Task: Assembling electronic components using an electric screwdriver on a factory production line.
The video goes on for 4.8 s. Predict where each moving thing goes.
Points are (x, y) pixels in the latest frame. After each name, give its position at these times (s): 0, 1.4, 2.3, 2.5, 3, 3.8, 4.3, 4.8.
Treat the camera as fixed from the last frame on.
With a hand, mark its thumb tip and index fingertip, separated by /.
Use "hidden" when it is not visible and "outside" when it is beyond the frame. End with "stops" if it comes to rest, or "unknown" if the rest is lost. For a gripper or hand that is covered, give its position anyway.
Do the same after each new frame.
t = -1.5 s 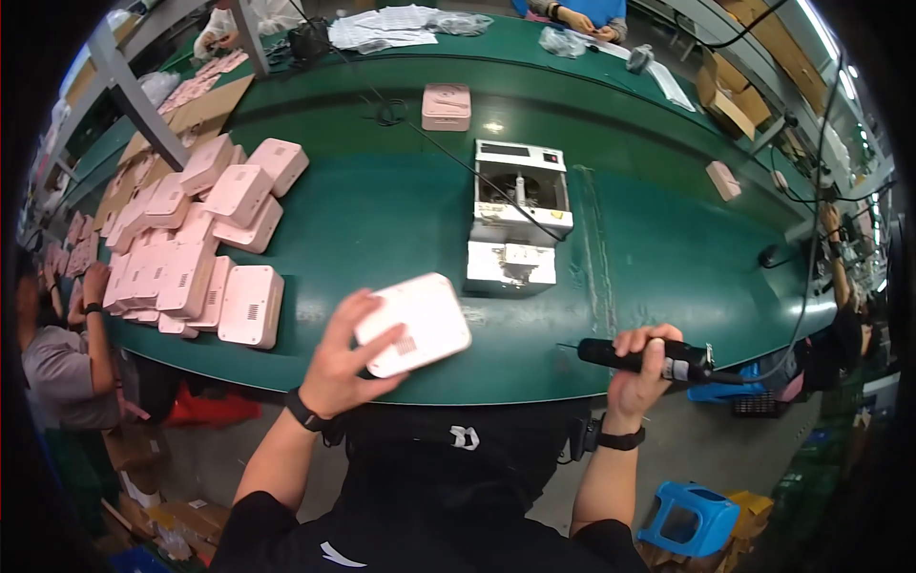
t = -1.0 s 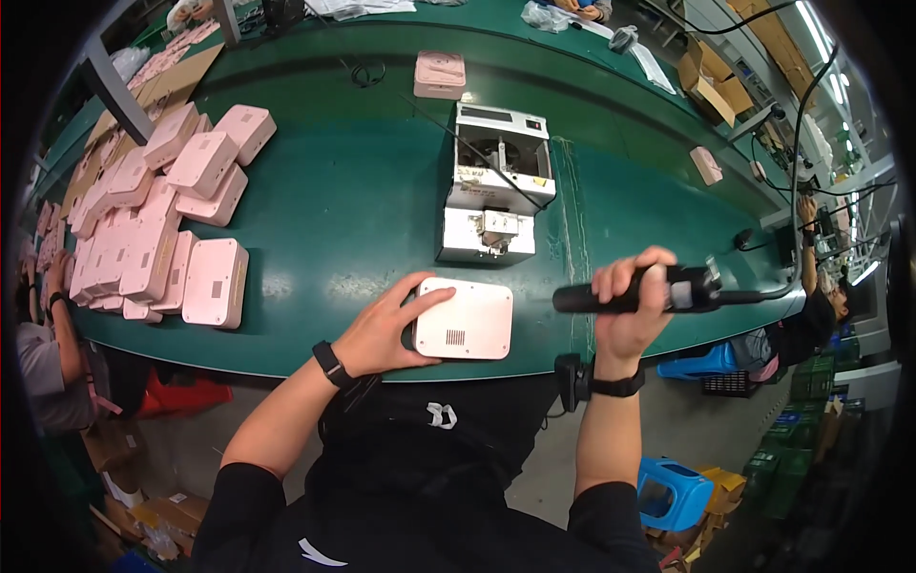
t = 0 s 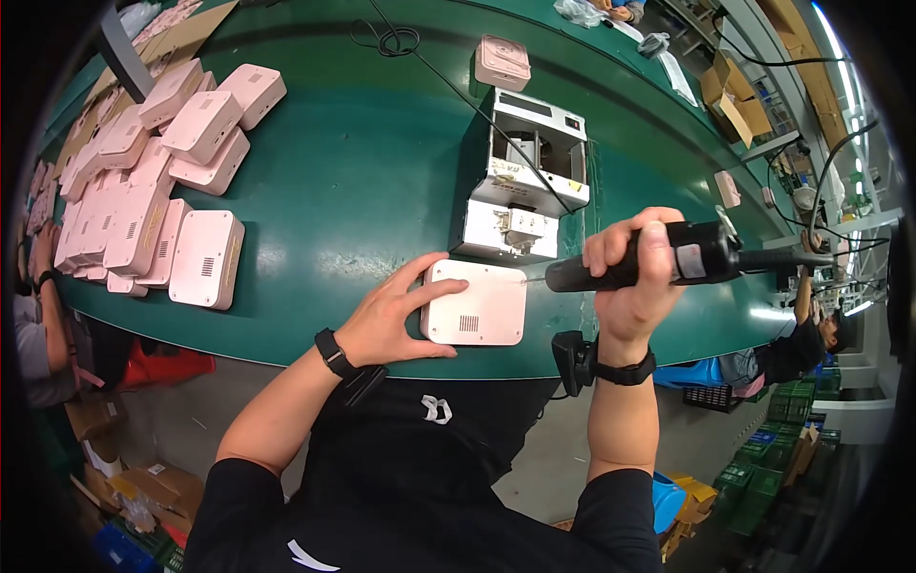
black electric screwdriver: (641, 259) (620, 226) (651, 235) (631, 208) (598, 236) (607, 230) (631, 251) (627, 321)
pink plastic device case: (474, 304) hidden (481, 303) (496, 302) (499, 303) (483, 302) (470, 298) (471, 297)
right hand: (655, 223)/(640, 222) (621, 190)/(604, 192) (652, 193)/(640, 193) (640, 170)/(624, 172) (585, 210)/(575, 193) (596, 188)/(589, 185) (639, 211)/(622, 207) (633, 300)/(620, 286)

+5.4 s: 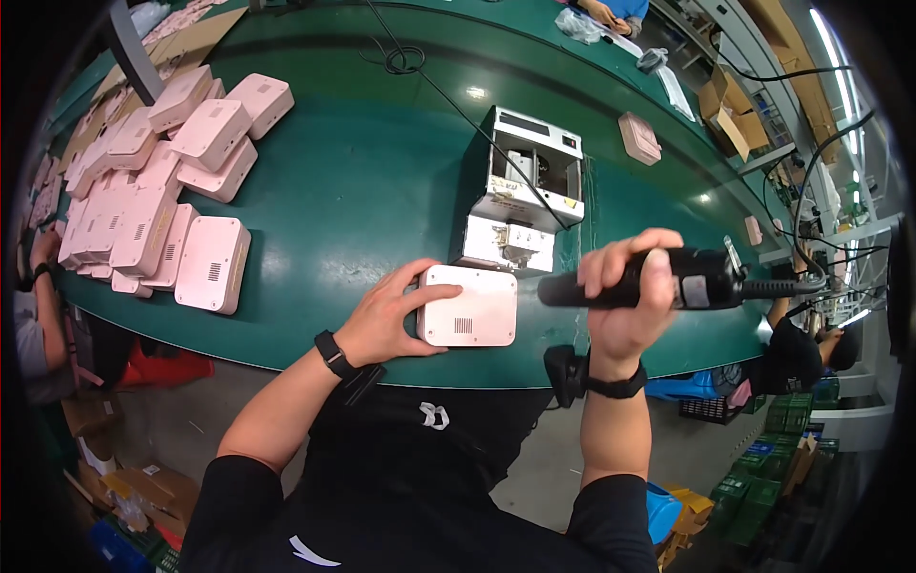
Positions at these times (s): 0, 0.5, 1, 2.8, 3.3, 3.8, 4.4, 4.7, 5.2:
black electric screwdriver: (640, 284) (613, 279) (574, 351) (510, 360) (503, 337) (647, 343) (636, 367) (642, 378) (644, 363)
pink plastic device case: (468, 307) (445, 309) (438, 303) (417, 302) (412, 307) (323, 307) (508, 43) stops
pink plastic device case: hidden hidden hidden hidden hidden hidden (113, 275) (113, 275) (161, 235)
left hand: (437, 346)/(460, 292) (440, 345)/(456, 291) (441, 345)/(457, 291) (448, 347)/(461, 292) (447, 347)/(461, 293) (339, 329)/(348, 307) (426, 173)/(422, 153) (423, 283)/(414, 244) (209, 251)/(179, 217)
right hand: (650, 250)/(636, 241) (625, 244)/(605, 241) (567, 353)/(567, 316) (474, 378)/(495, 320) (483, 346)/(489, 303) (672, 324)/(660, 321) (648, 346)/(646, 343) (660, 360)/(654, 357) (667, 342)/(655, 342)

